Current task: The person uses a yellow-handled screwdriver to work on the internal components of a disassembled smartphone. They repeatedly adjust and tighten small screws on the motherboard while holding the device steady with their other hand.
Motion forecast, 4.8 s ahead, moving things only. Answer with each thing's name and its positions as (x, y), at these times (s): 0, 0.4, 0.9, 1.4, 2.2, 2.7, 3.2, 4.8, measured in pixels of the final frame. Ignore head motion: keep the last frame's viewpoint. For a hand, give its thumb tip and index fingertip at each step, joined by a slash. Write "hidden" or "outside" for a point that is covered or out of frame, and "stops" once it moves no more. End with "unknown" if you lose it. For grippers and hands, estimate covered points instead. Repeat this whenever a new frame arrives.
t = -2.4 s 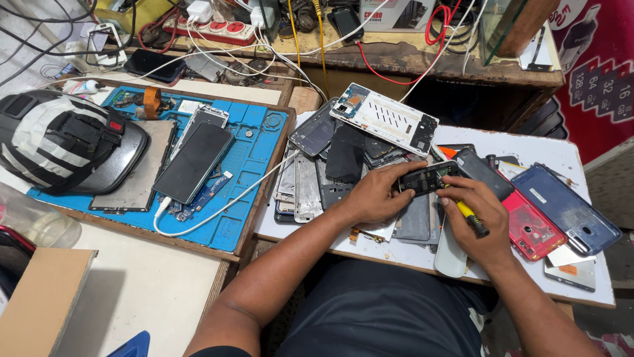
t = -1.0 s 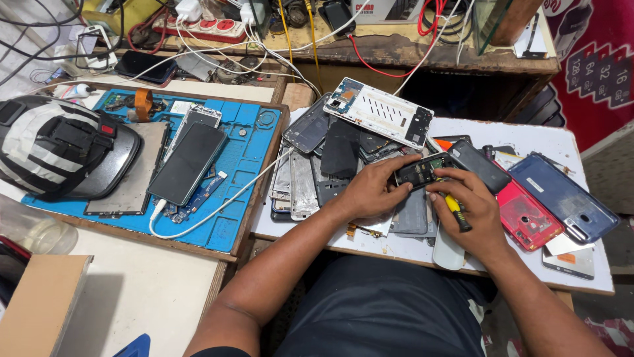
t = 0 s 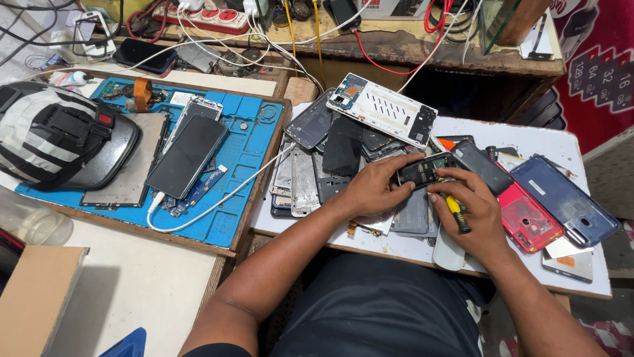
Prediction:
yellow-handled screwdriver: (454, 206) (453, 207) (469, 204) (473, 203) (463, 205) (459, 205) stops
right hand: (435, 199)/(433, 188) (434, 199)/(432, 188) (448, 191)/(444, 182) (451, 189)/(448, 180) (442, 192)/(439, 183) (437, 192)/(435, 183) (436, 193)/(434, 184) (436, 198)/(433, 188)

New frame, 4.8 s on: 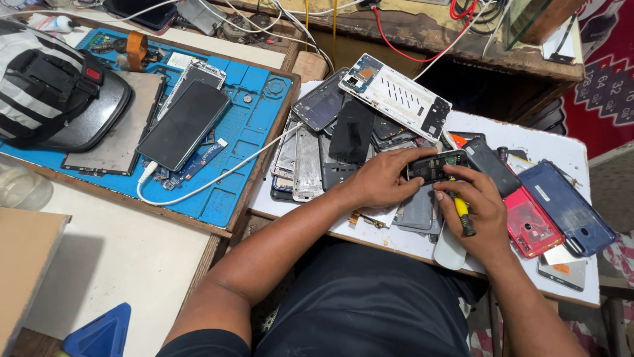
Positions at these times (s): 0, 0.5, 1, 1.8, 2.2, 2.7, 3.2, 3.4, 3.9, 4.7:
yellow-handled screwdriver: (462, 208) (461, 208) (460, 208) (475, 210) stops
right hand: (441, 196)/(439, 185) (440, 195)/(439, 186) (439, 196)/(437, 186) (452, 190)/(447, 181) (458, 185)/(456, 177) (456, 186)/(454, 178) (456, 186)/(456, 177) (456, 185)/(456, 176) (456, 186)/(455, 178) (456, 188)/(454, 184)

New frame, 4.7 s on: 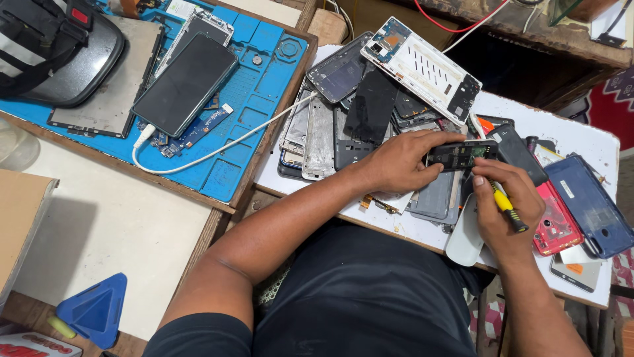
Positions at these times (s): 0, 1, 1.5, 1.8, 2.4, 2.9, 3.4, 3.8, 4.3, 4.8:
right hand: (481, 178)/(480, 174) (474, 182)/(477, 174) (485, 174)/(487, 165) (484, 173)/(489, 164) (479, 174)/(482, 164) stops

